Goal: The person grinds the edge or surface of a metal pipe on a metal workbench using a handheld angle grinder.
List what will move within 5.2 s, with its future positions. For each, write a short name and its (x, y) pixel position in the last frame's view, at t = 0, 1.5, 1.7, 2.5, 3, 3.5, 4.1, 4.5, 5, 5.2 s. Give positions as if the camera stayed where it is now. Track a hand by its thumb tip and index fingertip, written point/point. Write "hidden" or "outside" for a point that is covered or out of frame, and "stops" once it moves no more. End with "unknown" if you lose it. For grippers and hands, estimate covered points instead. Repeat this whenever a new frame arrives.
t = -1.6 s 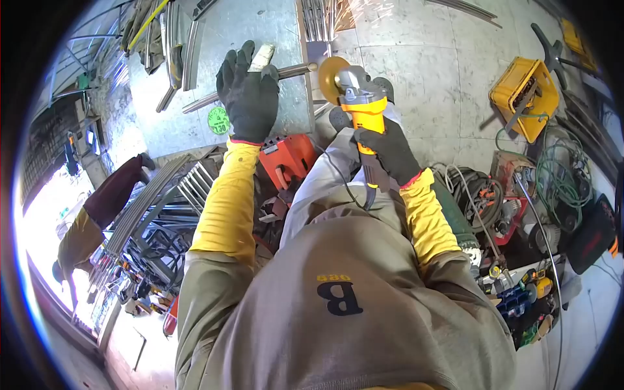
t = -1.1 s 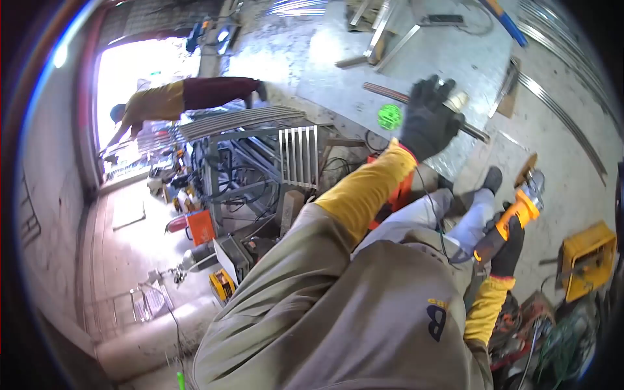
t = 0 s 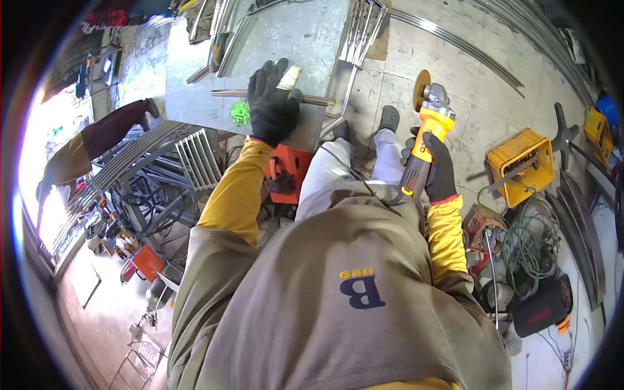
yellow angle grinder: (429, 135) (375, 173) (365, 176) (359, 172) (361, 179) (352, 176) (355, 172) (359, 169) stops
short steel pipe: (275, 96) (273, 98) (273, 102) (272, 111) (270, 116) (268, 116) (267, 113) (270, 105) (270, 110) (269, 111)
left hand: (293, 90)/(292, 67) (299, 99)/(295, 76) (302, 106)/(295, 82) (302, 122)/(293, 97) (301, 139)/(291, 114) (301, 140)/(292, 116) (297, 131)/(291, 107) (297, 114)/(292, 89) (298, 124)/(291, 100) (298, 130)/(291, 105)
right hand: (427, 135)/(414, 131) (368, 177)/(363, 170) (361, 180)/(354, 173) (353, 178)/(348, 171) (349, 184)/(354, 177) (339, 181)/(345, 175) (345, 177)/(346, 172) (352, 174)/(349, 170) (354, 174)/(351, 169) (355, 175)/(355, 168)

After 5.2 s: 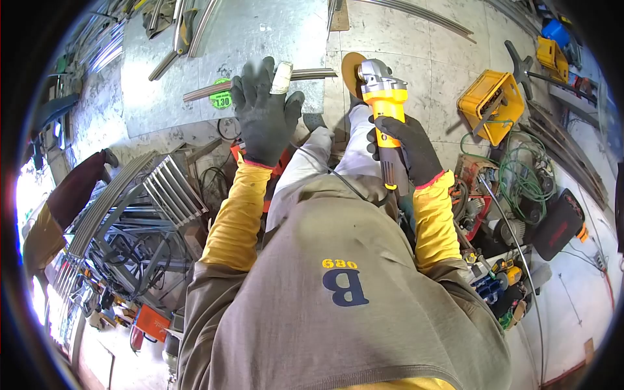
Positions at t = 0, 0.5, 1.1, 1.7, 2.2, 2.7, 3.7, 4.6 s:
short steel pipe: (259, 79) (257, 82) (259, 74) (260, 76) (258, 70) (258, 76) (256, 68) (258, 65)
left hand: (298, 95)/(287, 66) (299, 98)/(286, 68) (295, 83)/(286, 56) (296, 87)/(285, 61) (294, 72)/(277, 66) (294, 85)/(282, 61) (294, 66)/(282, 48) (294, 62)/(281, 39)
right hand: (384, 120)/(374, 119) (375, 123)/(368, 122) (380, 125)/(371, 122) (376, 120)/(370, 122) (376, 128)/(370, 123) (380, 122)/(372, 118) (372, 123)/(367, 119) (367, 118)/(364, 113)

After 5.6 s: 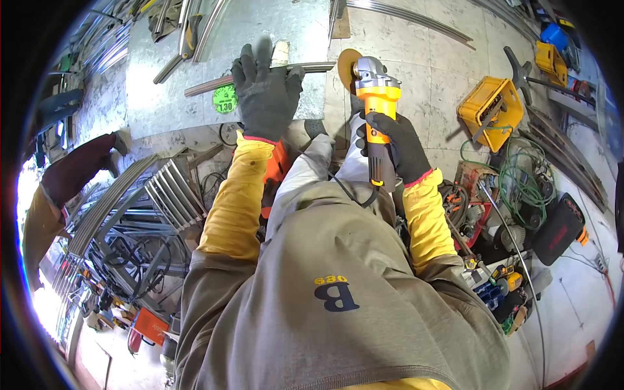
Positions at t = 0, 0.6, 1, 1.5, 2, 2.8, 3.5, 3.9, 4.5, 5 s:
yellow angle grinder: (379, 112) (373, 111) (379, 110) (372, 108) (375, 111) (367, 108) stops
left hand: (295, 70)/(281, 44) (296, 53)/(282, 35) (296, 55)/(280, 40) (297, 54)/(281, 38) (291, 56)/(280, 38) stops
right hand: (373, 117)/(365, 115) (362, 120)/(360, 117) (374, 114)/(367, 116) (364, 115)/(360, 112) (375, 114)/(360, 113) (361, 117)/(352, 116) stops

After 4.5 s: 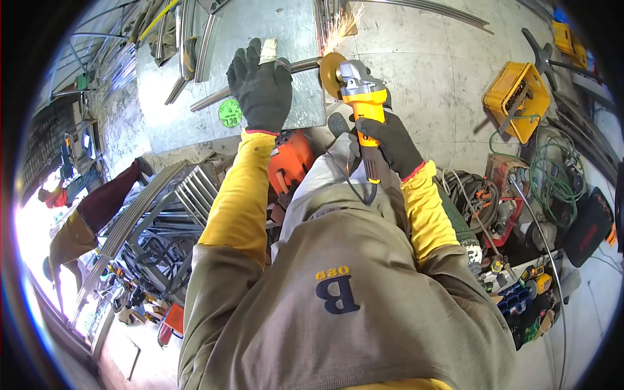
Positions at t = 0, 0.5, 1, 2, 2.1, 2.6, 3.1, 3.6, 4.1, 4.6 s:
yellow angle grinder: (368, 112) (371, 113) (372, 113) (367, 113) (369, 113) (376, 117) (440, 138) (443, 156) (444, 139) outside
short steel pipe: (255, 80) (256, 81) (255, 80) (253, 81) (253, 81) (253, 81) (244, 96) (237, 121) (243, 121) (212, 92)
left hand: (283, 62)/(271, 48) (283, 62)/(269, 50) (283, 64)/(272, 51) (283, 63)/(273, 55) (283, 64)/(273, 56) (281, 62)/(267, 46) (288, 78)/(271, 55) (296, 106)/(276, 83) (281, 106)/(277, 85) (240, 73)/(221, 64)
right hand: (360, 122)/(354, 120) (364, 123)/(356, 121) (365, 122)/(358, 118) (360, 125)/(355, 122) (364, 123)/(358, 120) (368, 129)/(364, 122) (440, 123)/(421, 109) (449, 129)/(430, 108) (448, 115)/(426, 91) (406, 5)/(379, 6)

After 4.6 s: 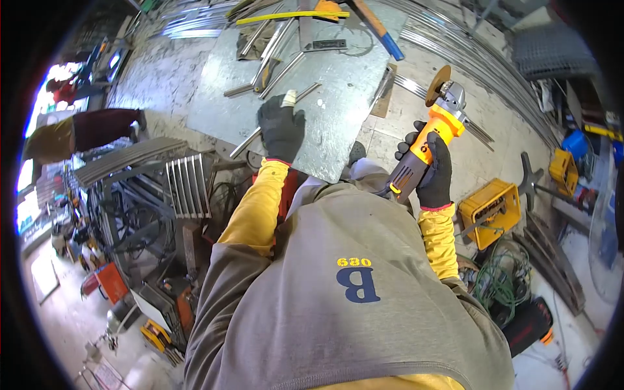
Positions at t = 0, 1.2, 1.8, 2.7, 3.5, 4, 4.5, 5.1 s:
yellow angle grinder: (433, 135) (262, 139) (228, 158) (213, 93) stops
short steel pipe: (276, 117) (275, 107) (271, 107) (382, 84) (341, 86) (339, 99) (338, 94) (338, 92)
left hand: (297, 112)/(288, 97) (294, 200)/(302, 200) (248, 192)/(244, 187) (225, 117)/(211, 119) (324, 110)/(307, 90) (333, 113)/(331, 79) (318, 114)/(315, 93) (309, 110)/(296, 85)
right hand: (433, 137)/(417, 126) (263, 165)/(254, 161) (261, 142)/(260, 123) (386, 116)/(373, 107) (348, 91)/(349, 81) (376, 70)/(375, 71) (381, 69)/(366, 64) (379, 68)/(363, 63)

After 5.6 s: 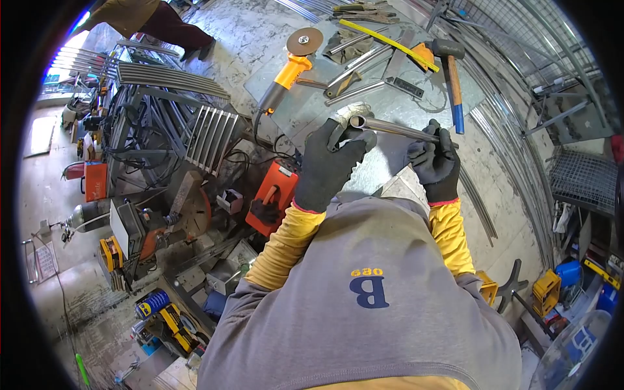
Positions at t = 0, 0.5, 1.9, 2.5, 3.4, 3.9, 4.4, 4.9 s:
short steel pipe: (404, 131) (406, 133) (393, 142) (395, 147) (394, 140) (384, 138) (354, 93) (346, 96)
left hand: (365, 140)/(363, 115) (356, 133)/(358, 116) (350, 132)/(349, 117) (359, 137)/(357, 121) (346, 126)/(354, 110) (342, 121)/(351, 113) (363, 89)/(359, 82) (358, 95)/(347, 91)
right hand: (447, 133)/(437, 121) (457, 140)/(444, 118) (449, 154)/(435, 147) (447, 158)/(439, 167) (448, 166)/(443, 156) (447, 164)/(435, 159) (358, 142)/(356, 126) (347, 135)/(349, 125)

